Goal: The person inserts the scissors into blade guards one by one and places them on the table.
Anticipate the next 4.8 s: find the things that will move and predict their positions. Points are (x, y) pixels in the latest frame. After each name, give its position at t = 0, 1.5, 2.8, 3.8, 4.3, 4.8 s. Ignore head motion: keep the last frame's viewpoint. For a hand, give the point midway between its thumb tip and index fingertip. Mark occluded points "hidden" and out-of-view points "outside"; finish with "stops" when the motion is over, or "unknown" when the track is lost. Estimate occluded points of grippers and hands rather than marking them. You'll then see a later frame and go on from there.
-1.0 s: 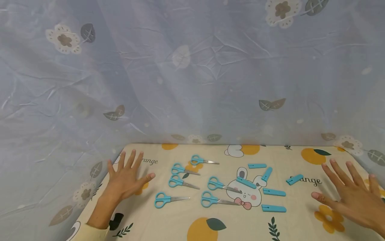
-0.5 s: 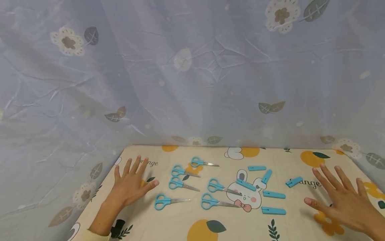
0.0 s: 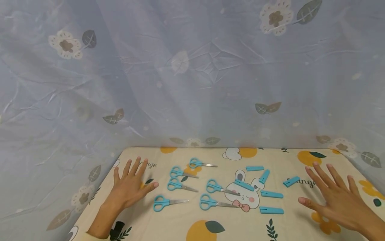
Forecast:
right hand: (301, 179) (278, 188) (266, 200) (267, 205) (268, 210) (270, 212)

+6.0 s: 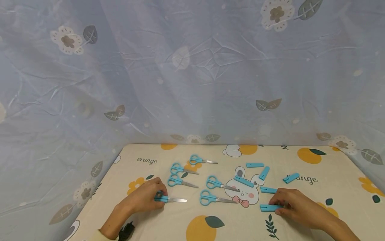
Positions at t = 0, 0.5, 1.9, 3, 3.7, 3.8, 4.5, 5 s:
blue-handled scissors: (168, 199) (167, 195) (170, 186) (175, 182) (184, 178) (184, 178) (191, 176) (195, 176)
blue blade guard: (271, 208) (271, 207) (273, 197) (270, 194) (265, 194) (265, 193) (260, 191) (257, 189)
left hand: (165, 200) (165, 195) (165, 181) (171, 179) (179, 173) (180, 173) (186, 173) (191, 173)
right hand: (269, 208) (270, 207) (273, 198) (269, 192) (265, 191) (265, 191) (261, 189) (257, 187)

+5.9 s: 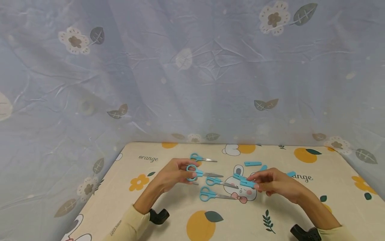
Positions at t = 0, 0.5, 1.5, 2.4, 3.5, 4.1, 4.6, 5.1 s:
blue-handled scissors: (202, 173) (205, 173) (210, 173) (214, 174) (217, 173) (219, 174) (221, 174) (222, 175)
blue blade guard: (249, 183) (247, 183) (243, 180) (242, 179) (240, 178) (238, 177) stops
left hand: (197, 170) (200, 170) (205, 170) (209, 170) (213, 170) (214, 170) (216, 170) (217, 171)
right hand: (250, 182) (249, 182) (244, 179) (243, 179) (241, 177) (239, 177) stops

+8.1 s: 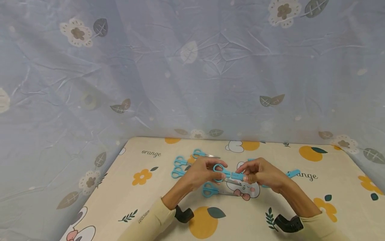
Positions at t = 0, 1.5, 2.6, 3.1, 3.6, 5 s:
blue-handled scissors: (229, 174) (227, 177) (224, 179) (219, 179) (212, 186) (190, 188)
blue blade guard: (239, 176) (237, 180) (236, 181) (233, 183) (227, 190) (203, 191)
left hand: (226, 172) (225, 174) (219, 174) (213, 176) (206, 180) (184, 182)
right hand: (239, 175) (236, 178) (236, 178) (238, 183) (243, 186) (257, 191)

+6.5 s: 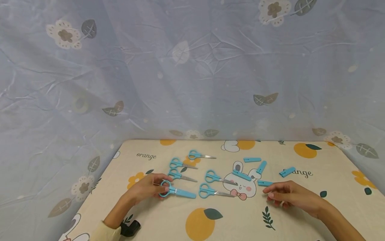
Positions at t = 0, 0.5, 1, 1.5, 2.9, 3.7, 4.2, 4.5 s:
left hand: (172, 184) (169, 182) (166, 180) (161, 166) (172, 158) (174, 165) stops
right hand: (265, 193) (266, 191) (270, 187) (270, 178) (263, 172) (262, 180) stops

